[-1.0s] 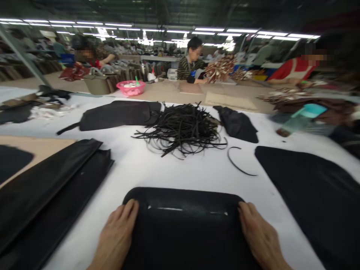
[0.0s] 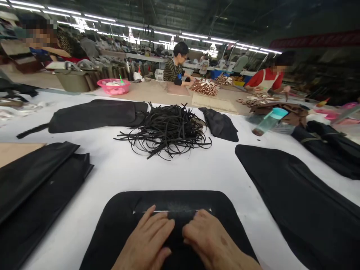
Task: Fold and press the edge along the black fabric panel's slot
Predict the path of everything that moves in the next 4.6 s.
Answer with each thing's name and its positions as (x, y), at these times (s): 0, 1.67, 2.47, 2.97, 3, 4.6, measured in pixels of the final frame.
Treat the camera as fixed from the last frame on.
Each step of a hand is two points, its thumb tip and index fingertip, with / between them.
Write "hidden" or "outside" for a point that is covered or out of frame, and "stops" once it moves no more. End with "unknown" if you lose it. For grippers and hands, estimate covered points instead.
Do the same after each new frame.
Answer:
left hand: (165, 244)/(176, 230) (136, 217)/(127, 229) (131, 216)/(127, 225) (127, 218)/(125, 221) (127, 217)/(125, 220) unknown
right hand: (190, 238)/(192, 250) (214, 214)/(216, 222) (211, 215)/(217, 225) (214, 213)/(221, 220) (215, 213)/(222, 221) (228, 229)/(213, 219)

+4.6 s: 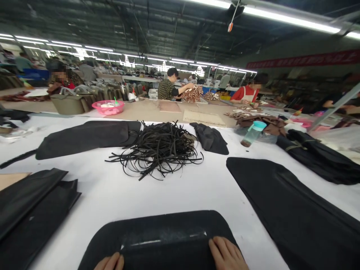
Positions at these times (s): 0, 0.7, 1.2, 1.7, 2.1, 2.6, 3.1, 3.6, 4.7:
thin black strip: hidden hidden (182, 173) (193, 221) (167, 233) (170, 231) (169, 231) stops
right hand: (224, 254)/(209, 242) (177, 178)/(170, 175) (177, 195)/(174, 197) (166, 256)/outside (208, 225)/(208, 235) (204, 224)/(207, 234) (202, 223)/(208, 234) (203, 222)/(207, 231) (207, 226)/(209, 232)

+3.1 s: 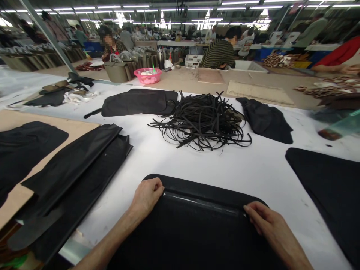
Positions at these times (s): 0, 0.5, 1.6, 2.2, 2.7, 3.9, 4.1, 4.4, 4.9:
black fabric panel with slot: (197, 229) (197, 229) (197, 229) (197, 229) (197, 229) (203, 229) (205, 230) (203, 234) (198, 231)
thin black strip: (204, 199) (201, 199) (203, 200) (203, 199) (193, 197) (204, 199) (201, 199) (202, 199) hidden
left hand: (161, 188)/(161, 193) (162, 187)/(161, 191) (160, 202)/(179, 191) (163, 203)/(185, 193) (157, 203)/(173, 190) (163, 200)/(180, 192) (151, 200)/(168, 190) (142, 196)/(157, 186) (190, 242)/(207, 232)
right hand: (245, 207)/(249, 218) (246, 206)/(249, 216) (251, 211)/(253, 218) (252, 210)/(243, 209) (223, 217)/(211, 201) (253, 225)/(241, 210) (257, 225)/(246, 211) (270, 225)/(255, 218) (211, 190)/(208, 188)

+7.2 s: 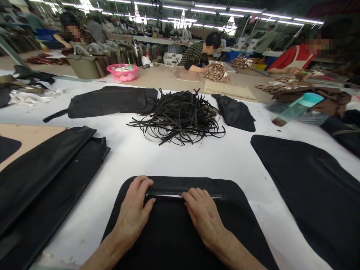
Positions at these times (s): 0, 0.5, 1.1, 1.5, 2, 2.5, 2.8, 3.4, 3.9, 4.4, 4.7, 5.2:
left hand: (152, 198)/(158, 188) (170, 201)/(175, 204) (170, 213)/(177, 203) (160, 213)/(172, 203) (135, 214)/(153, 206) (131, 213)/(149, 202) (133, 211)/(146, 203) (132, 216)/(148, 203) (134, 200)/(146, 198) (145, 199)/(151, 198) (147, 196)/(150, 198) (144, 200)/(152, 192)
right hand: (188, 201)/(182, 201) (185, 201)/(181, 204) (186, 211)/(181, 205) (201, 212)/(194, 206) (227, 213)/(217, 205) (234, 215)/(220, 200) (237, 218)/(222, 202) (201, 217)/(186, 205) (181, 207)/(174, 207) (165, 198)/(159, 201) (165, 193)/(162, 197) (173, 194)/(170, 197)

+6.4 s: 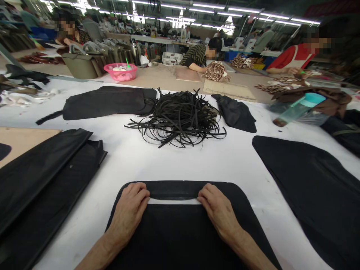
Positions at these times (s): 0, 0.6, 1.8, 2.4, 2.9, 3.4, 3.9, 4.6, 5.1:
black fabric panel with slot: (183, 229) (184, 229) (184, 230) (184, 230) (182, 230) (180, 225) (183, 221) (184, 219) (187, 218)
left hand: (148, 196)/(150, 199) (147, 193)/(149, 200) (156, 214)/(174, 196) (148, 212)/(166, 196) (150, 209)/(162, 194) (178, 210)/(191, 199) (183, 208)/(193, 198) (195, 208)/(207, 196) (197, 204)/(213, 196)
right hand: (202, 195)/(201, 202) (202, 193)/(201, 200) (203, 192)/(201, 197) (203, 192)/(202, 198) (203, 193)/(202, 199) (208, 199)/(203, 195) (219, 196)/(218, 201) (222, 192)/(218, 195) (227, 191)/(227, 192)

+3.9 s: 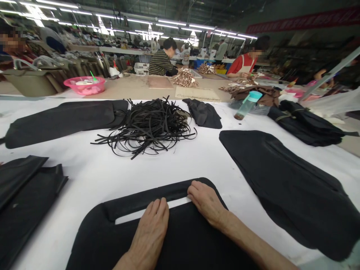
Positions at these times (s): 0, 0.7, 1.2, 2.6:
black fabric panel with slot: (157, 229) (159, 227) (162, 225) (157, 237)
left hand: (157, 216)/(167, 203) (169, 212)/(181, 197) (171, 208)/(186, 195) (134, 223)/(149, 207)
right hand: (191, 194)/(190, 199) (193, 189)/(190, 193) (197, 187)/(197, 188) (197, 190)/(199, 194)

